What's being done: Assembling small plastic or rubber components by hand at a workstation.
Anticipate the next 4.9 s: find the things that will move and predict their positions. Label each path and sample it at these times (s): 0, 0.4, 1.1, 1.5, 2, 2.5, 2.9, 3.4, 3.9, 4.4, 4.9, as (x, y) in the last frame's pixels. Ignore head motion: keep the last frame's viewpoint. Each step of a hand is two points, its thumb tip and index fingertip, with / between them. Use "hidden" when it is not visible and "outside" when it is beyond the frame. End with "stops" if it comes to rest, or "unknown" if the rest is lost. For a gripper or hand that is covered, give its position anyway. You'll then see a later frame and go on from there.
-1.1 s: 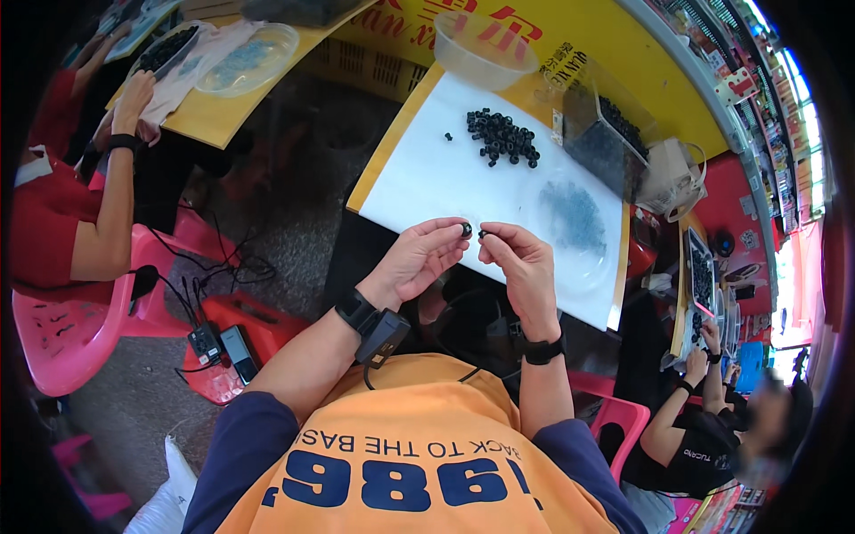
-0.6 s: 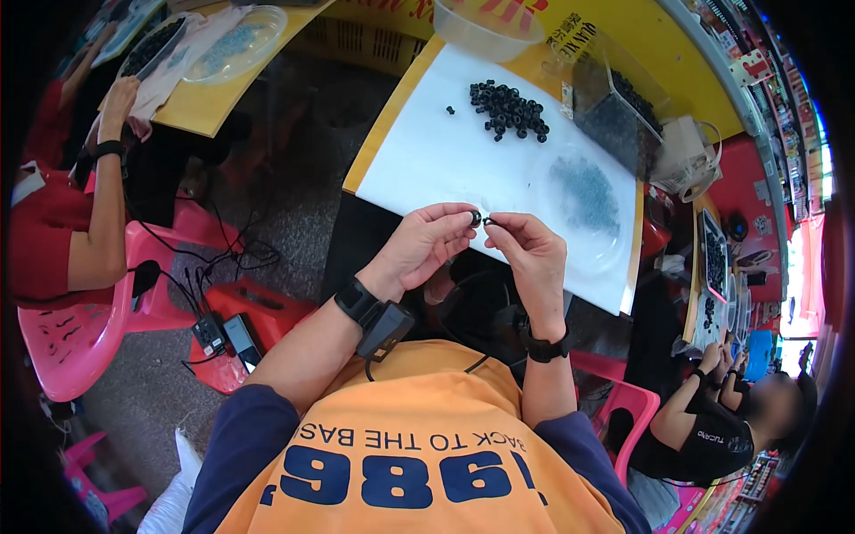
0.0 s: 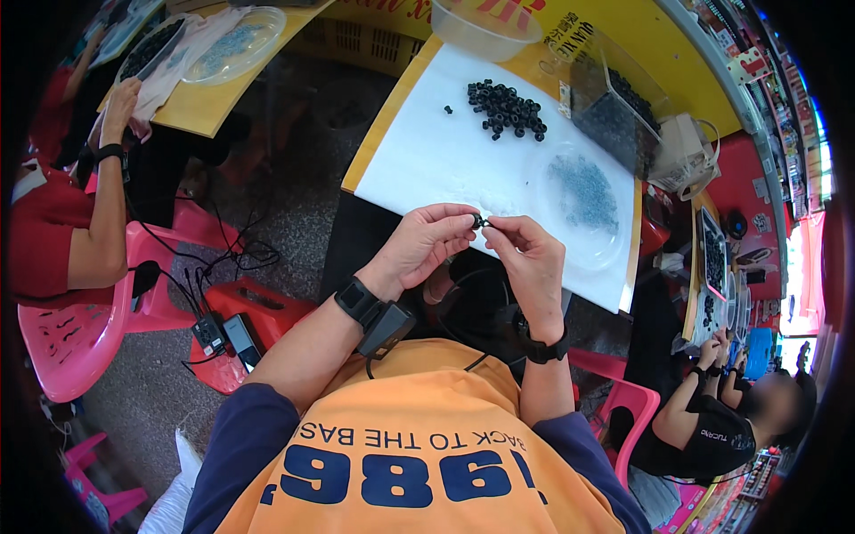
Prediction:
black plastic cylindrical cap: (476, 220) (478, 224) (478, 237) (480, 236) (488, 241) (462, 257) (455, 258) (506, 216) hidden hidden hidden
black plastic cylindrical cap: hidden hidden hidden hidden hidden hidden hidden hidden hidden (501, 120) (483, 145)
left hand: (465, 217)/(475, 210) (467, 218)/(476, 210) (466, 231)/(476, 234) (470, 230)/(477, 238) (493, 282)/(493, 205) (498, 295)/(506, 232) (489, 276)/(494, 245) (463, 225)/(484, 191) (455, 199)/(479, 200) (444, 189)/(469, 208) (457, 218)/(465, 211)
right hand: (489, 232)/(491, 222) (484, 235)/(486, 226) (471, 254)/(476, 224) (473, 250)/(482, 224) (483, 253)/(483, 226) (464, 270)/(458, 242) (454, 266)/(452, 245) (510, 225)/(497, 207) (531, 126)/(525, 116) (496, 124)/(501, 115) (470, 233)/(471, 212)

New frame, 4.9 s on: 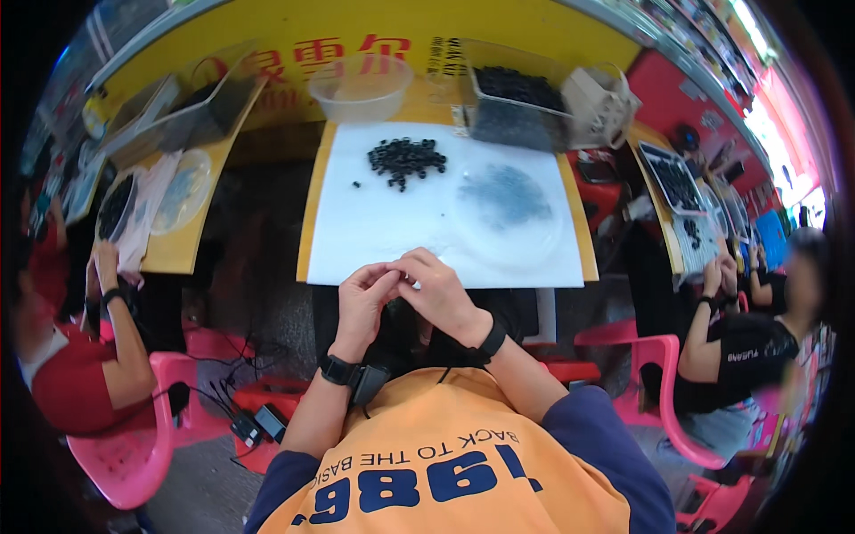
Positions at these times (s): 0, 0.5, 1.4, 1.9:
black plastic cylindrical cap: (396, 201) (383, 240) (396, 245) (402, 247)
left hand: (389, 272)/(396, 264) (375, 238)/(383, 230) (387, 246)/(396, 236) (396, 248)/(402, 237)
right hand: (401, 281)/(393, 265) (517, 229)/(514, 223) (507, 223)/(504, 219) (497, 221)/(494, 216)

